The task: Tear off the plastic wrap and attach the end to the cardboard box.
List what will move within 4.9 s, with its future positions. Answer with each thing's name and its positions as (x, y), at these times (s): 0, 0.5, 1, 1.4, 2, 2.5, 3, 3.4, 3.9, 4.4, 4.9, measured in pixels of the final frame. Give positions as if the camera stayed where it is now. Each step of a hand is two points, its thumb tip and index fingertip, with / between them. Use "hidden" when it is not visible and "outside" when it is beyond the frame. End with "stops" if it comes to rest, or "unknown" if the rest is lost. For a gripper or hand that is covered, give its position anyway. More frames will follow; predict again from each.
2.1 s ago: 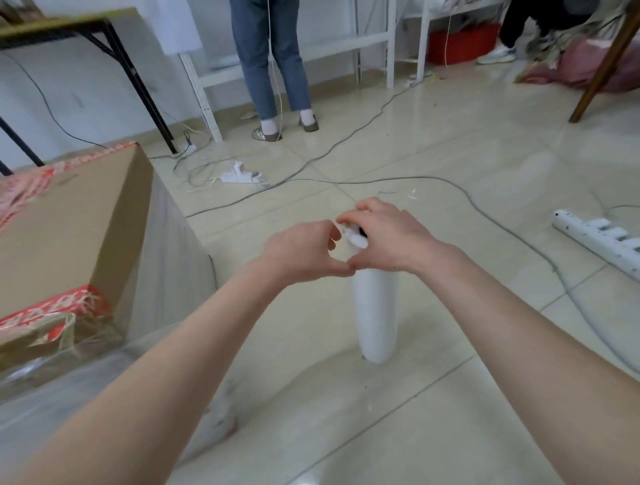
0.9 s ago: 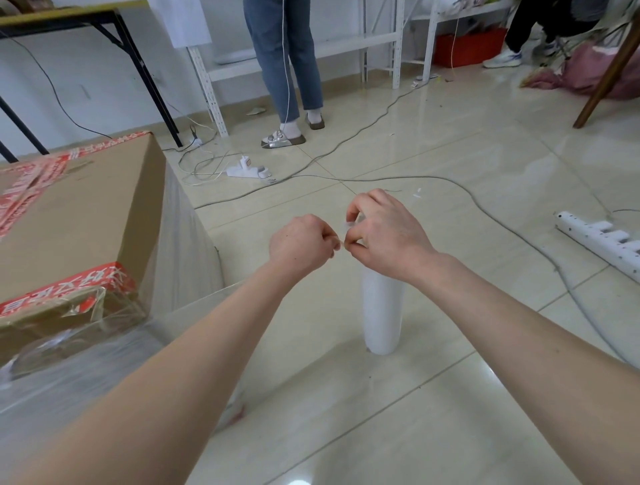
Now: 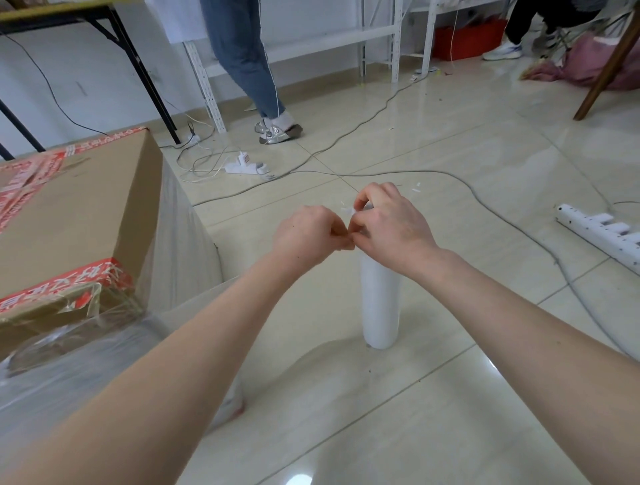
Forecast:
white roll of plastic wrap: (380, 280) (382, 281) (383, 282) (386, 284) (390, 295) (389, 294) (388, 293) (393, 287) stops
clear sheet of plastic wrap: (295, 280) (294, 281) (291, 283) (299, 288) (297, 295) (290, 294) (290, 303) (293, 299) (268, 299) (257, 301) (244, 308)
left hand: (348, 239)/(344, 240) (342, 230)/(345, 243) (342, 247)/(348, 233) (344, 250)/(342, 257) (350, 261)/(347, 268) (339, 254)/(339, 261) (343, 286)/(343, 274) (336, 278)/(339, 283) (342, 286)/(338, 285) (344, 291)/(340, 296) (314, 281)/(319, 285)
right hand: (350, 225)/(354, 229) (353, 228)/(357, 233) (360, 232)/(353, 219) (361, 239)/(354, 205) (349, 264)/(348, 247) (364, 259)/(367, 262) (359, 250)/(347, 234) (374, 245)/(367, 209) (347, 283)/(334, 240) (360, 277)/(354, 278) (366, 293)/(359, 295)

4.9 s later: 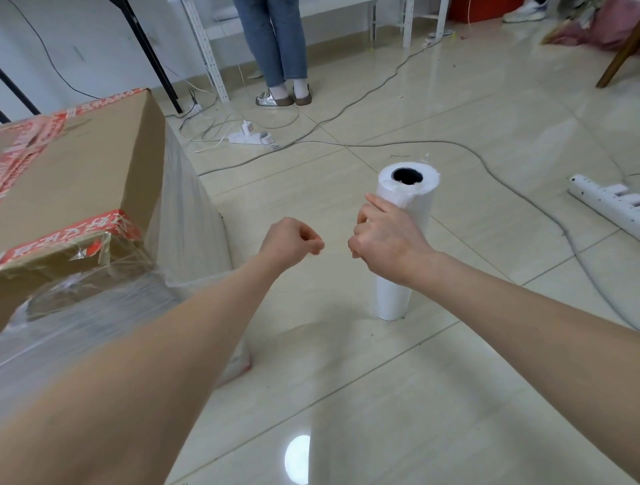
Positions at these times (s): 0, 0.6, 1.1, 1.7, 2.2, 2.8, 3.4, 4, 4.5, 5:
clear sheet of plastic wrap: (250, 268) (250, 272) (263, 275) (236, 277) (292, 268) (292, 260) (246, 257) (249, 290) stops
left hand: (319, 244)/(323, 248) (350, 284)/(346, 227) (348, 256)/(348, 260) (311, 251)/(313, 255) (305, 245)/(305, 241) (285, 231)/(282, 225) (360, 254)/(353, 243) (343, 281)/(342, 280) (338, 275)/(337, 281) (340, 283)/(343, 279)
right hand: (370, 255)/(364, 257) (351, 262)/(348, 253) (367, 245)/(364, 249) (365, 258)/(361, 260) (363, 269)/(363, 272) (367, 267)/(366, 270) (359, 271)/(357, 271) (352, 275)/(354, 275) (366, 294)/(362, 292) (349, 274)/(351, 272)

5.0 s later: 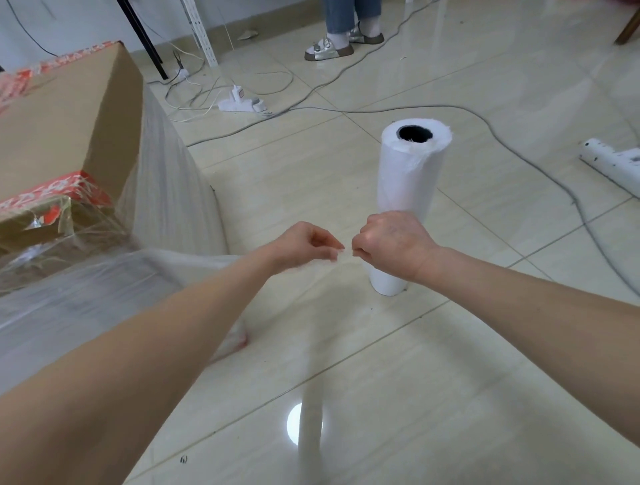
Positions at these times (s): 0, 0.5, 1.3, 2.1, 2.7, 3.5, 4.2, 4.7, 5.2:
clear sheet of plastic wrap: (235, 262) (247, 254) (231, 267) (226, 273) (242, 270) (244, 272) (241, 275) stops
left hand: (337, 255)/(341, 251) (358, 262)/(353, 244) (327, 242)/(328, 248) (316, 258)/(324, 247) (340, 261)/(340, 261) (340, 270)/(340, 268) (350, 275)/(341, 265) (344, 262)/(343, 265) (336, 262)/(335, 266)
right hand: (347, 245)/(349, 244) (350, 236)/(351, 237) (389, 265)/(388, 266) (355, 252)/(354, 250) (371, 264)/(365, 266) (374, 277)/(364, 269) (356, 266)/(350, 266) stops

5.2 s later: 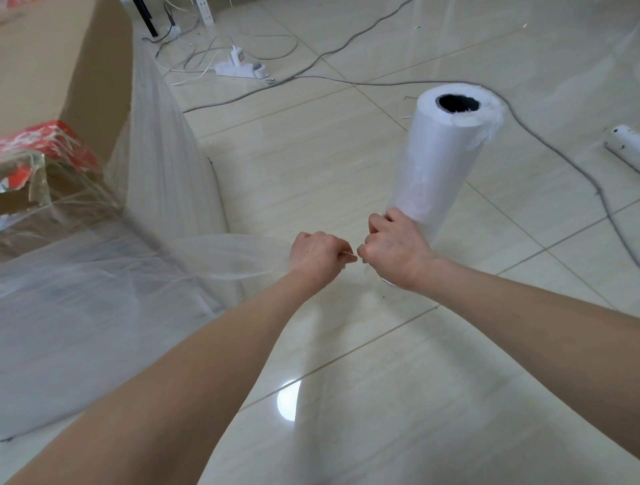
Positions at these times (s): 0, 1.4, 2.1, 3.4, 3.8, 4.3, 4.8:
clear sheet of plastic wrap: (242, 256) (248, 261) (229, 261) (231, 263) (217, 265) (223, 264) (240, 265)
left hand: (351, 247)/(349, 251) (354, 264)/(349, 257) (316, 243)/(316, 250) (335, 250)/(335, 254) (297, 239)/(301, 242) (298, 233)/(306, 235) (334, 180)/(321, 182)
right hand: (375, 250)/(364, 253) (365, 250)/(359, 254) (364, 255)/(359, 259) (363, 255)/(357, 259) (368, 254)/(361, 259) (368, 256)/(358, 257) (344, 259)/(331, 250)

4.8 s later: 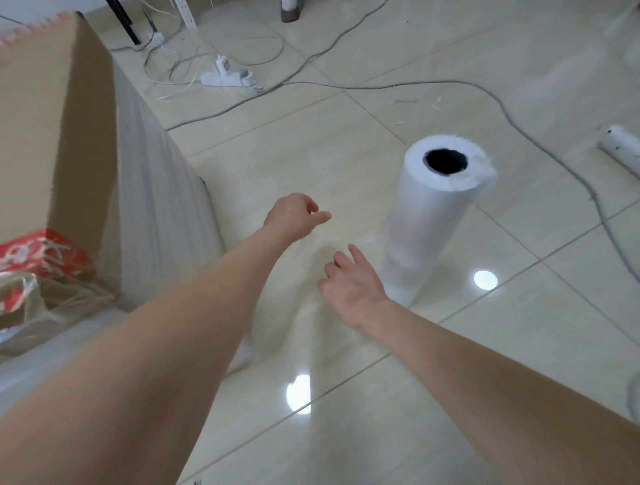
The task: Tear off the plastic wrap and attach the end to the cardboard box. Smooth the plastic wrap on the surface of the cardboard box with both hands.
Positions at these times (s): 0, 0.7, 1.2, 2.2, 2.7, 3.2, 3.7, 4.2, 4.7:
white roll of plastic wrap: (424, 222) (434, 199) (421, 248) (417, 167) (413, 157) (413, 157) (413, 157) hidden hidden
clear sheet of plastic wrap: (240, 285) (277, 304) (258, 324) (258, 324) (258, 324) (258, 324) (239, 333) (201, 348) (195, 355)
left hand: (328, 210)/(315, 210) (367, 128)/(362, 140) (421, 158)/(417, 176) (411, 56)/(395, 72) (364, 96)/(345, 113) (274, 244)/(255, 251) (230, 331)/(226, 329) (178, 371)/(160, 371) (156, 369)/(139, 367)
right hand: (342, 292)/(328, 280) (394, 138)/(383, 115) (456, 147)/(446, 156) (433, 54)/(435, 55) (379, 63)/(354, 62) (311, 196)/(277, 189) (268, 282)/(252, 276) (211, 340)/(192, 297) (195, 322)/(184, 296)

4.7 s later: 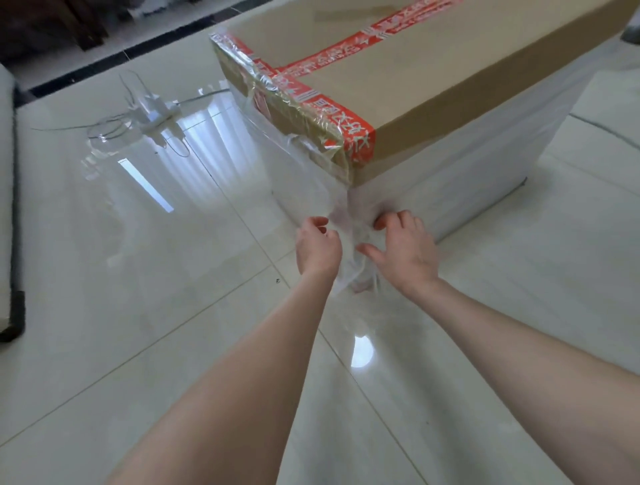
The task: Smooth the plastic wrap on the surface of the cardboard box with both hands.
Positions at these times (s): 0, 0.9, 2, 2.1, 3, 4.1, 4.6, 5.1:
clear sheet of plastic wrap: (350, 250) (347, 253) (353, 242) (352, 245) (347, 245) (355, 245) (356, 243) (360, 238)
left hand: (325, 231)/(325, 221) (324, 226)/(318, 213) (354, 214)/(347, 218) (359, 215)/(342, 217) (334, 219)/(333, 218) (367, 197)/(364, 208) (382, 192)/(376, 189) (374, 187)/(371, 191)
right hand: (360, 242)/(379, 226) (364, 238)/(381, 226) (387, 204)/(386, 203) (388, 209)/(388, 208) (369, 209)/(375, 208) (388, 210)/(381, 205) (385, 200)/(381, 206) (409, 200)/(398, 192)

